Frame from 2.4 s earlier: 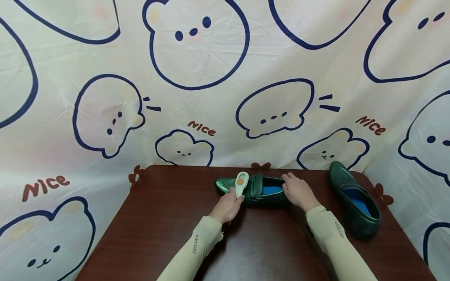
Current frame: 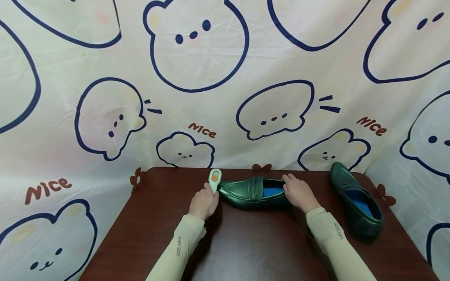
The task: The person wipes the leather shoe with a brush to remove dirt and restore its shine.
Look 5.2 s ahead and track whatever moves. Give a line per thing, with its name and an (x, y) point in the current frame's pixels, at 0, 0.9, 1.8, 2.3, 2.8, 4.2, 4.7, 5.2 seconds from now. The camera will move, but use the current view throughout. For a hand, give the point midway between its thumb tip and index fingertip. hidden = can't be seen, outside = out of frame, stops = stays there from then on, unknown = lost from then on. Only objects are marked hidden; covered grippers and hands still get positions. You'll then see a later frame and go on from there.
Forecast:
pale green shoe brush with orange button: (214, 182) (226, 185) (216, 182) (223, 182) (236, 187) (228, 188) (208, 195) (236, 185)
shiny green leather loafer: (257, 194) (257, 193) (258, 194) (258, 187) (256, 188) (254, 185) stops
left hand: (210, 193) (219, 193) (212, 192) (219, 194) (232, 200) (223, 201) (205, 208) (232, 199)

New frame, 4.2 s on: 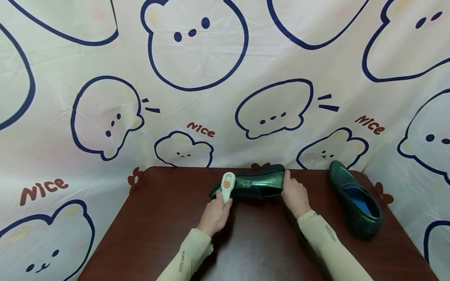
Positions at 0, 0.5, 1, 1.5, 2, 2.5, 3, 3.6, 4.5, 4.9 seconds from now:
pale green shoe brush with orange button: (227, 187) (208, 195) (235, 184) (230, 187) (212, 197) (224, 189) (232, 183) (208, 195) (222, 184) (227, 184)
left hand: (223, 200) (204, 208) (231, 198) (227, 200) (209, 208) (219, 202) (227, 194) (203, 208) (218, 199) (222, 197)
right hand: (281, 183) (281, 183) (283, 185) (282, 183) (281, 181) (281, 183) (281, 184) (280, 181) (278, 172) (276, 169)

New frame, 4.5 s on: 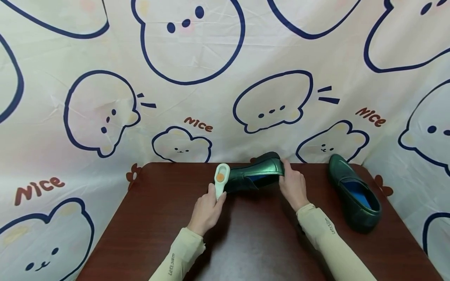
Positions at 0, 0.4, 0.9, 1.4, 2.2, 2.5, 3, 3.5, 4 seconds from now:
pale green shoe brush with orange button: (221, 180) (225, 180) (226, 177) (243, 171) (268, 168) (266, 167) (246, 174) (236, 176) (258, 172)
shiny green leather loafer: (252, 175) (252, 173) (255, 174) (258, 166) (252, 170) (253, 170) (261, 169) (259, 169) (252, 170)
left hand: (217, 195) (221, 193) (223, 191) (239, 187) (263, 184) (262, 183) (244, 189) (232, 190) (253, 188)

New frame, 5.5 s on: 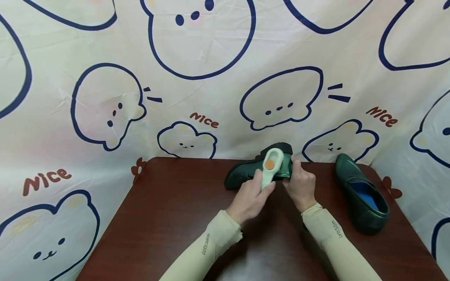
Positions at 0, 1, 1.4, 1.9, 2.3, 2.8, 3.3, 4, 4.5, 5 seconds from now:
pale green shoe brush with orange button: (270, 167) (250, 167) (247, 163) (260, 164) (240, 168) (243, 165) (250, 171) (243, 171) (253, 175) (246, 174)
shiny green leather loafer: (257, 168) (266, 167) stops
left hand: (264, 183) (247, 181) (245, 178) (255, 179) (237, 181) (240, 181) (245, 186) (240, 185) (249, 189) (242, 189)

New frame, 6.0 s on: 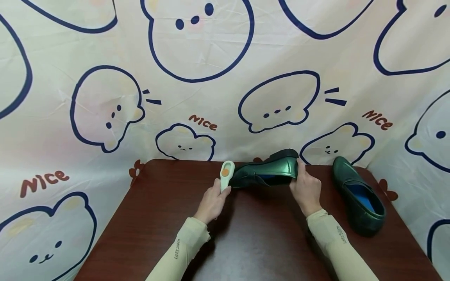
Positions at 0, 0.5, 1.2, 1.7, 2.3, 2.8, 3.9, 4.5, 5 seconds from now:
pale green shoe brush with orange button: (226, 176) (218, 175) (216, 183) (210, 186) (179, 190) (152, 192) (144, 190) (178, 175) (231, 194)
shiny green leather loafer: (264, 172) (266, 172) (274, 182) (274, 187) (256, 191) (216, 193) (184, 192) stops
left hand: (222, 188) (215, 188) (211, 196) (205, 199) (176, 202) (149, 203) (143, 202) (176, 188) (223, 207)
right hand: (294, 168) (298, 167) (301, 187) (289, 185) (264, 189) (222, 190) (189, 193) (277, 168) (363, 183)

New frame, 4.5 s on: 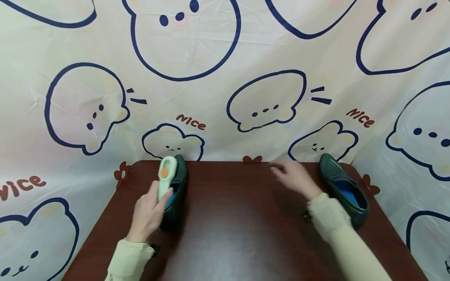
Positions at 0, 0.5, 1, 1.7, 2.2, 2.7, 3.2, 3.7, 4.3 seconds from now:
pale green shoe brush with orange button: (165, 176) (221, 194) (225, 199) (218, 195) (217, 194) (217, 193) (217, 191) stops
shiny green leather loafer: (344, 190) (344, 190) (325, 194) (300, 199) (280, 199) (280, 198) (277, 196) (274, 195) (273, 191)
left hand: (164, 190) (213, 207) (216, 212) (210, 209) (210, 207) (209, 207) (209, 206) stops
right hand: (266, 167) (347, 180) unknown

